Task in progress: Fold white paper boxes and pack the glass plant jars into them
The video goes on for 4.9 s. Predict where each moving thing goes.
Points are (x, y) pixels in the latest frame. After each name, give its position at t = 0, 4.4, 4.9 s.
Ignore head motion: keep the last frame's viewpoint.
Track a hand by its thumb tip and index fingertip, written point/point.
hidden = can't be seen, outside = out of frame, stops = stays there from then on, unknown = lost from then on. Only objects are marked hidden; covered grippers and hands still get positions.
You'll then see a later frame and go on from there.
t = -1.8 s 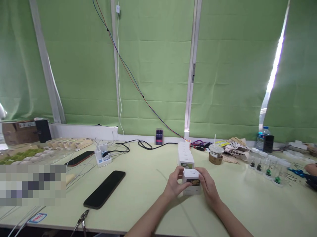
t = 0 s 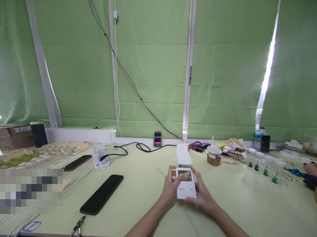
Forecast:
white paper box with brown picture: (186, 182) (176, 174) (175, 172)
right hand: (187, 197)/(192, 168) (179, 180)/(181, 171) unknown

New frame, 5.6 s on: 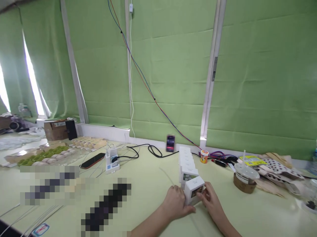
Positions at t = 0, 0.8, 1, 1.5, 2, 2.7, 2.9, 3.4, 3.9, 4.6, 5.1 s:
white paper box with brown picture: (194, 190) (188, 194) (193, 201) (196, 207) (194, 207) (194, 203) (195, 205) (181, 185) (178, 185) (179, 192) (180, 192)
white cardboard insert: hidden hidden hidden hidden hidden hidden (206, 208) (215, 208) (216, 213) (224, 220) (224, 220)
left hand: (197, 211)/(184, 196) (192, 209)/(186, 181) (189, 214)/(193, 188) (190, 220)/(199, 196) (188, 219)/(199, 197) (186, 213)/(197, 191) (187, 215)/(199, 194) (174, 195)/(178, 176) (176, 185)/(174, 178) (177, 190)/(174, 189) (178, 192)/(174, 192)
right hand: (199, 189)/(198, 185) (211, 205)/(198, 193) (204, 210)/(197, 195) (204, 212)/(198, 195) (202, 216)/(200, 190) (203, 207)/(202, 203) (205, 208)/(206, 210) (228, 204)/(226, 208) (209, 215)/(204, 207) (197, 219)/(193, 200) (193, 210)/(193, 205)

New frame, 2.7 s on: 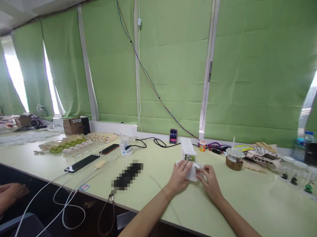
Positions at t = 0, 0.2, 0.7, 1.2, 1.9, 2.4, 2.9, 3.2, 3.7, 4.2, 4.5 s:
white paper box with brown picture: (191, 172) (192, 173) (182, 160) (179, 160) (180, 164) (181, 164) (179, 162) (180, 166) (186, 169) (187, 162) (156, 149)
white cardboard insert: hidden (200, 172) (207, 174) (206, 173) (211, 177) (211, 177) (211, 177) (211, 177) (211, 177) (211, 177) (206, 175)
left hand: (186, 179)/(194, 163) (186, 180)/(195, 165) (177, 168)/(179, 154) (178, 159)/(176, 157) (179, 162)/(176, 164) (179, 162)/(177, 165) (176, 161)/(175, 165) (179, 162)/(174, 162) (184, 167)/(174, 156) (183, 165)/(185, 168) (164, 148)/(167, 155)
right hand: (198, 174)/(198, 172) (199, 174)/(201, 177) (216, 171)/(215, 176) (202, 178)/(199, 174) (193, 179)/(191, 167) (190, 175)/(191, 172) (193, 177)/(187, 174) (194, 175)/(189, 171) (191, 175)/(194, 171) (198, 173)/(196, 171) (214, 174)/(214, 169)

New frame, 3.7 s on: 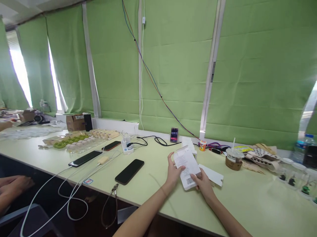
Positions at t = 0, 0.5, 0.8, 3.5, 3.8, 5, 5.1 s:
white paper box with brown picture: (187, 167) (187, 160) (158, 147) (162, 140) stops
white cardboard insert: (212, 176) (212, 176) (206, 173) (149, 141) stops
clear glass jar: hidden hidden hidden (189, 174) (189, 171) (190, 167) (189, 168)
small gold cap: hidden hidden hidden (196, 173) (196, 168) (202, 169) (201, 169)
left hand: (185, 165)/(175, 154) (184, 163)/(185, 166) (165, 146)/(168, 153) (192, 177)/(190, 175) (193, 177)/(192, 168) (191, 171)/(191, 166) (186, 171)/(190, 166)
right hand: (191, 173)/(194, 169) (199, 171)/(196, 169) (213, 173)/(214, 167) (194, 175)/(193, 180) (196, 171)/(195, 174) (201, 172)/(197, 167) (201, 172)/(197, 169)

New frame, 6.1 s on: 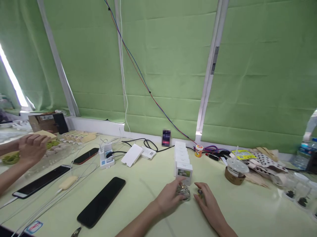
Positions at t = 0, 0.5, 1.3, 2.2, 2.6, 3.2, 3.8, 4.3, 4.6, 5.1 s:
white paper box with green picture: (184, 174) (184, 174) (184, 174) (184, 174) (184, 174) (185, 177) (187, 195) (187, 188) stops
clear glass jar: (183, 192) (185, 195) (185, 192) (212, 198) (227, 196) (237, 198) stops
small gold cap: (200, 192) (200, 191) hidden (247, 200) stops
left hand: (184, 198)/(187, 180) (186, 196)/(183, 181) (187, 200)/(186, 185) (215, 216)/(212, 187) (177, 175)/(172, 168) (182, 182)/(177, 172) (188, 209)/(190, 177) (187, 197)/(191, 178) stops
right hand: (197, 193)/(194, 184) (200, 195)/(195, 187) (195, 195)/(189, 190) (211, 197)/(206, 182) (229, 194)/(217, 185) (189, 174)/(190, 163) (196, 183)/(190, 179) (196, 187)/(193, 172) (194, 191)/(193, 173) (194, 188)/(195, 172)

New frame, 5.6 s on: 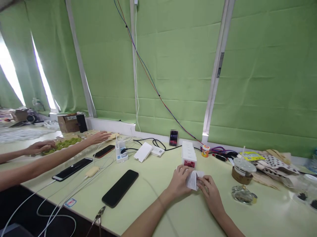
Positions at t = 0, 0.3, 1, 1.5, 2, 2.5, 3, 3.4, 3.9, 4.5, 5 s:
white paper box with green picture: (191, 180) (190, 180) (192, 178) (193, 180) (189, 180) (176, 170) (170, 156) (171, 161) (172, 165) (173, 168) (172, 169)
left hand: (193, 189)/(196, 172) (191, 189)/(195, 172) (194, 184)/(195, 169) (193, 188)/(196, 171) (191, 190)/(195, 173) (177, 178)/(181, 164) (171, 163)/(167, 149) (166, 155)/(174, 156) (171, 161)/(175, 163) (170, 163)/(175, 167) (168, 162)/(173, 166)
right hand: (200, 183)/(197, 180) (197, 186)/(195, 182) (199, 182)/(196, 177) (198, 182)/(196, 178) (202, 185)/(197, 179) (208, 186)/(202, 178) (206, 186)/(202, 186) (213, 186)/(208, 185) (185, 185)/(184, 173) (183, 181)/(181, 180) (183, 182)/(178, 177)

